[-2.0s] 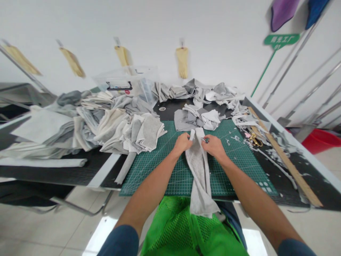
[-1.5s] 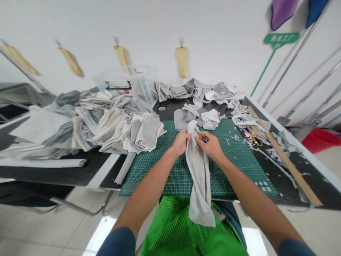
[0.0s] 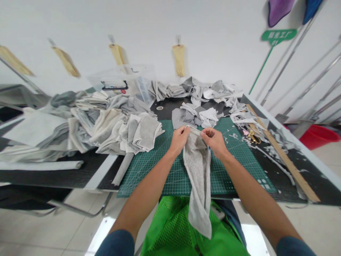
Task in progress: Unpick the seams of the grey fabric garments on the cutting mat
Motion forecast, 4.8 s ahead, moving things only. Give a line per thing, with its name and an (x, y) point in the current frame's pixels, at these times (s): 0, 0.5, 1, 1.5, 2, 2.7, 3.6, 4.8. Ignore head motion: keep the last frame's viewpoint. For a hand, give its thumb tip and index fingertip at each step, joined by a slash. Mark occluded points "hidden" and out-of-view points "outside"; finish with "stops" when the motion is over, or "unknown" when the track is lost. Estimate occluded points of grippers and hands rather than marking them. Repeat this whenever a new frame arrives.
small black thread snips: (209, 134) (211, 138) (208, 135) (209, 137) (210, 134) (204, 134) (203, 131) (201, 133)
left hand: (190, 128)/(188, 135) (191, 130)/(189, 131) (195, 129)/(194, 136) (200, 136)/(198, 137) (197, 133)/(196, 139) (195, 134)/(197, 137) (194, 130)/(195, 135) (194, 131)/(195, 134)
right hand: (200, 133)/(202, 135) (206, 134)/(208, 135) (199, 134)/(198, 129) (201, 132)/(204, 139) (201, 133)/(200, 134) (201, 138)/(200, 129) (203, 132)/(201, 125) (198, 137)/(197, 127)

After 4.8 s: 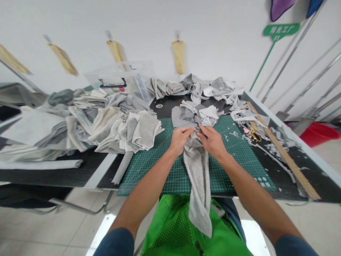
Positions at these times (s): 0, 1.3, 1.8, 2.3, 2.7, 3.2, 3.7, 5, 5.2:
small black thread snips: (201, 131) (204, 133) (205, 133) (204, 133) (205, 133) (208, 132) (205, 136) stops
left hand: (194, 130)/(195, 133) (197, 131)/(198, 134) (198, 132)/(199, 133) (198, 132)/(199, 134) (198, 132)/(199, 134) (196, 130)/(195, 135) (186, 126)/(184, 128) (194, 134)/(194, 133) (195, 134)/(193, 134)
right hand: (198, 135)/(197, 125) (199, 134)/(198, 128) (200, 133)/(198, 128) (200, 133)/(198, 128) (200, 133)/(198, 129) (201, 132)/(202, 127) (199, 137)/(199, 135) (198, 138)/(198, 138) (195, 136)/(197, 134)

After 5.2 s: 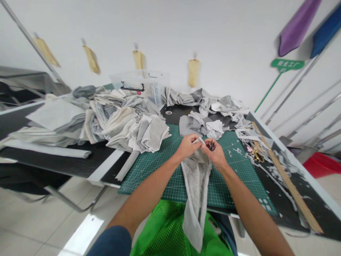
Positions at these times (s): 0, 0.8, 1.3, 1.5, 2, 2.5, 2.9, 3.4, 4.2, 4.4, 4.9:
light grey fabric piece: (196, 186) (196, 188) (197, 187) (197, 187) (197, 186) (197, 186) (197, 186) (200, 174) (200, 165) (194, 155) (198, 159)
left hand: (202, 144)/(201, 144) (204, 142)/(199, 149) (206, 143)/(207, 142) (206, 144)/(206, 142) (204, 141)/(203, 144) (205, 140)/(202, 145) (208, 147)/(203, 146) (185, 131)/(185, 130) (197, 143)/(199, 142) (188, 135)/(188, 138) (201, 147)/(203, 145)
right hand: (203, 146)/(204, 144) (201, 147)/(202, 145) (207, 144)/(206, 144) (208, 143)/(207, 143) (207, 143)/(206, 145) (208, 141)/(209, 149) (208, 141)/(208, 147) (203, 153)/(204, 149) (202, 150)/(202, 147) (202, 154)/(203, 149) (205, 146)/(205, 149)

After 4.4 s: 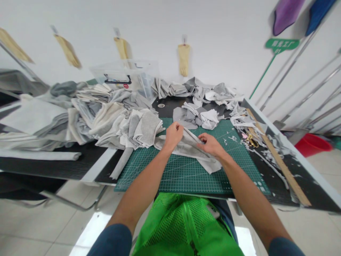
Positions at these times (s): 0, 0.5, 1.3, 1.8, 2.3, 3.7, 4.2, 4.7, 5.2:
light grey fabric piece: (189, 146) (192, 150) (193, 151) (193, 150) (193, 150) (194, 153) (193, 152) stops
small black thread snips: (204, 140) (207, 137) (210, 135) (209, 134) (212, 136) (211, 136) (212, 136) (204, 133) (204, 136)
left hand: (181, 127)/(182, 130) (195, 138)/(197, 136) (195, 137)/(198, 135) (194, 131)/(194, 132) (198, 133)/(195, 138) (202, 135)/(195, 139) (201, 136)/(199, 137) (195, 131)/(195, 136) (193, 131)/(194, 135)
right hand: (197, 145)/(198, 140) (199, 137)/(200, 140) (204, 131)/(202, 136) (198, 137)/(200, 133) (201, 135)/(201, 138) (201, 133)/(204, 141) (203, 133)/(204, 139) (200, 137)/(198, 130) (198, 137)/(197, 129)

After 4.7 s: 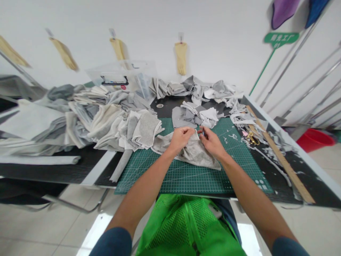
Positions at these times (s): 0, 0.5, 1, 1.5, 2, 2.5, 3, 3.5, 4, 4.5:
light grey fabric piece: (191, 152) (191, 152) (191, 153) (192, 153) (192, 153) (192, 152) (192, 149) (186, 143) (188, 152) (182, 148)
small black thread snips: (203, 132) (203, 135) (203, 135) (203, 135) (204, 135) (207, 133) (208, 138) (209, 136) (207, 136) (210, 133)
left hand: (194, 131)/(194, 136) (192, 130)/(193, 134) (196, 132)/(196, 137) (198, 132)/(197, 137) (197, 132)/(197, 137) (197, 132)/(198, 134) (190, 125)/(190, 128) (180, 121)/(178, 124) (196, 141)/(192, 139) (187, 134)/(187, 125)
right hand: (199, 136)/(197, 129) (198, 137)/(196, 128) (199, 136)/(197, 129) (199, 136)/(196, 129) (199, 136)/(196, 129) (202, 133)/(200, 129) (200, 138)/(200, 138) (201, 139)/(203, 140) (198, 140)/(200, 139) (202, 133)/(205, 136)

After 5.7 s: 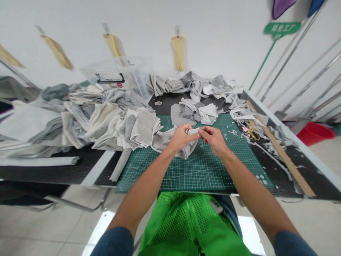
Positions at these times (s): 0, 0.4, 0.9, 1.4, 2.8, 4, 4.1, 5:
light grey fabric piece: (183, 149) (182, 149) (182, 149) (182, 150) (182, 148) (186, 139) (184, 140) (186, 146)
small black thread snips: (207, 132) (207, 132) (206, 129) (202, 131) (205, 130) (216, 126) (209, 131) (206, 135)
left hand: (199, 136)/(192, 136) (197, 130)/(196, 129) (195, 128)/(194, 129) (193, 129)/(195, 129) (194, 127)/(194, 131) (190, 131)/(191, 132) (191, 128)/(191, 131) (192, 138)/(196, 133)
right hand: (199, 130)/(199, 134) (198, 132)/(199, 132) (200, 130)/(199, 124) (197, 133)/(195, 124) (199, 130)/(198, 127) (205, 123)/(205, 123) (199, 128)/(199, 132) (197, 132)/(198, 132)

